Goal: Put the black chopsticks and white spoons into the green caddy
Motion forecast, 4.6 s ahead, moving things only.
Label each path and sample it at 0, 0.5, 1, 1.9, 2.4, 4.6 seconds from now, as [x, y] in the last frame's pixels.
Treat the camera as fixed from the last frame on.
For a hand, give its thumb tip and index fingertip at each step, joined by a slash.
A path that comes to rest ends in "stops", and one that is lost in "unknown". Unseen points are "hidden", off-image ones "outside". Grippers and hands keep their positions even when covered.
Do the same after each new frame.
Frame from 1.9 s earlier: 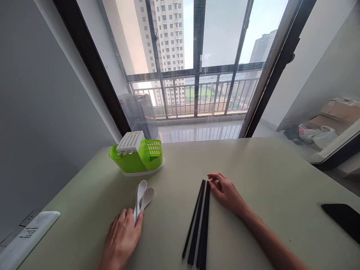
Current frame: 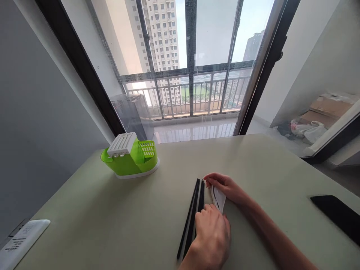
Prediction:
green utensil caddy: [131, 158] [131, 158] [131, 158] [171, 155] [209, 151] [204, 153]
bunch of white spoons: [218, 201] [221, 205] [224, 213] stops
left hand: [222, 217]/[219, 218] [228, 217]/[216, 217] [211, 197]/[202, 194] [174, 148]/[173, 140] [217, 149]/[215, 137] [169, 189]/[169, 195]
right hand: [208, 179]/[204, 181] [209, 181]/[205, 181] [211, 175]/[208, 174] [219, 168]/[217, 169] [225, 167]/[222, 167] unknown

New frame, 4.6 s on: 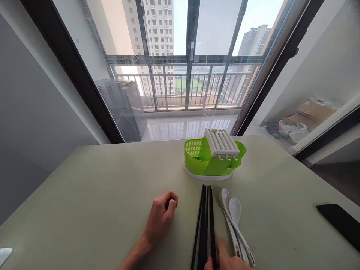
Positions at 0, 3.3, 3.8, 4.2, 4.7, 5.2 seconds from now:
pair of black chopsticks: hidden hidden hidden hidden [183, 215] [166, 196]
left hand: [174, 201]/[174, 208] [176, 205]/[177, 212] [177, 205]/[178, 213] [184, 207]/[188, 213] [183, 210]/[187, 217] [167, 196]/[173, 200]

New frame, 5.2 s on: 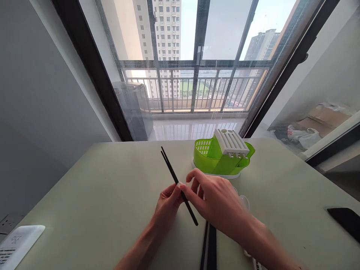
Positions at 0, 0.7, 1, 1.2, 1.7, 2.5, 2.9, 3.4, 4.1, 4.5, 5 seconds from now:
pair of black chopsticks: [179, 186] [198, 197] [205, 201] [208, 202] [253, 121] [210, 138] [212, 136] stops
pair of black chopsticks: [213, 244] [213, 244] [213, 244] [213, 244] [213, 244] [213, 244] [213, 244] [213, 244] [213, 244] [210, 229] [208, 228]
left hand: [180, 186]/[185, 191] [202, 205]/[204, 210] [205, 211]/[208, 209] [207, 214]/[211, 214] [201, 201]/[202, 212] [200, 200]/[202, 215] [200, 200]/[202, 216] [201, 200]/[203, 216] [201, 202]/[202, 216] stops
right hand: [183, 184]/[187, 186] [197, 181]/[200, 186] [212, 189]/[212, 194] [217, 187]/[222, 196] [305, 90]/[304, 101] [211, 121]/[214, 125] [218, 114]/[220, 112] [223, 212]/[228, 223] [206, 209]/[212, 218] [203, 210]/[215, 225] [202, 202]/[217, 223]

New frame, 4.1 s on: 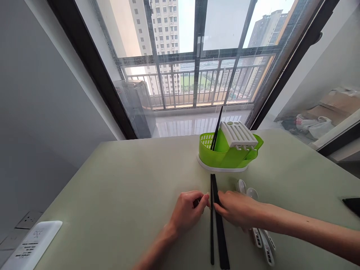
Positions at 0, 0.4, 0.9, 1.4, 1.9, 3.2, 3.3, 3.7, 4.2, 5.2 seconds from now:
pair of black chopsticks: [220, 222] [220, 221] [218, 221] [217, 221] [218, 222] [209, 207] [208, 204] [201, 183] [204, 175] [224, 146]
left hand: [209, 195]/[209, 209] [208, 196]/[208, 210] [209, 196]/[209, 210] [208, 196]/[209, 209] [209, 195]/[210, 209] [213, 203]/[218, 213] [212, 202]/[216, 213] [201, 191]/[210, 194] [201, 188]/[206, 187] [204, 191]/[208, 196]
right hand: [213, 201]/[220, 210] [210, 203]/[223, 216] [209, 195]/[225, 215] [207, 195]/[224, 213] [209, 197]/[225, 214] [206, 180]/[218, 193] [201, 178]/[214, 188] [199, 170]/[200, 176] [201, 174]/[201, 179] [249, 106]/[240, 124]

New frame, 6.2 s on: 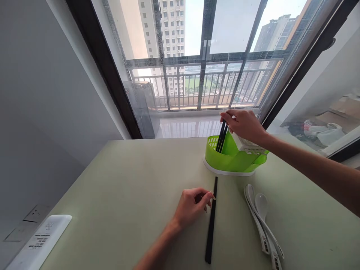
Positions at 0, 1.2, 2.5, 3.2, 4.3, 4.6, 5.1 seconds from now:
pair of black chopsticks: [212, 220] [212, 220] [216, 219] [212, 204] [214, 177] [213, 180] [254, 128]
left hand: [213, 193]/[214, 201] [207, 185]/[209, 193] [205, 184]/[207, 190] [212, 191]/[214, 192] [207, 188]/[212, 189] [211, 191]/[216, 193] [211, 189]/[214, 192]
right hand: [222, 114]/[222, 124] [216, 170]/[226, 177] [210, 191]/[213, 193] [211, 181]/[215, 186] [215, 173]/[214, 176] [214, 175]/[215, 178] [286, 96]/[275, 114]

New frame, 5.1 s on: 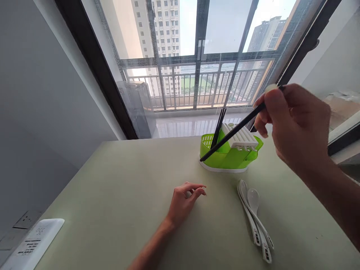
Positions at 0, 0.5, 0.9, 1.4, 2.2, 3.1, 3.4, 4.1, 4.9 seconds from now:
bunch of white spoons: [254, 216] [254, 216] [254, 216] [254, 216] [254, 216] [250, 209] [247, 210] [217, 213] [210, 211]
pair of black chopsticks: [239, 126] [217, 131] stops
left hand: [204, 187]/[208, 189] [205, 188]/[208, 197] [204, 188]/[209, 197] [204, 188]/[209, 197] [204, 188]/[209, 198] [206, 190]/[210, 199] [206, 189]/[210, 199] [211, 201]/[213, 188] [202, 196]/[211, 186]
right hand: [267, 95]/[259, 112] [219, 111]/[221, 120] [213, 115]/[218, 124] [229, 131]/[226, 127] [256, 195]/[251, 191] [246, 196]/[261, 205] [244, 194]/[257, 204] [216, 196]/[224, 204] [218, 198]/[232, 208]

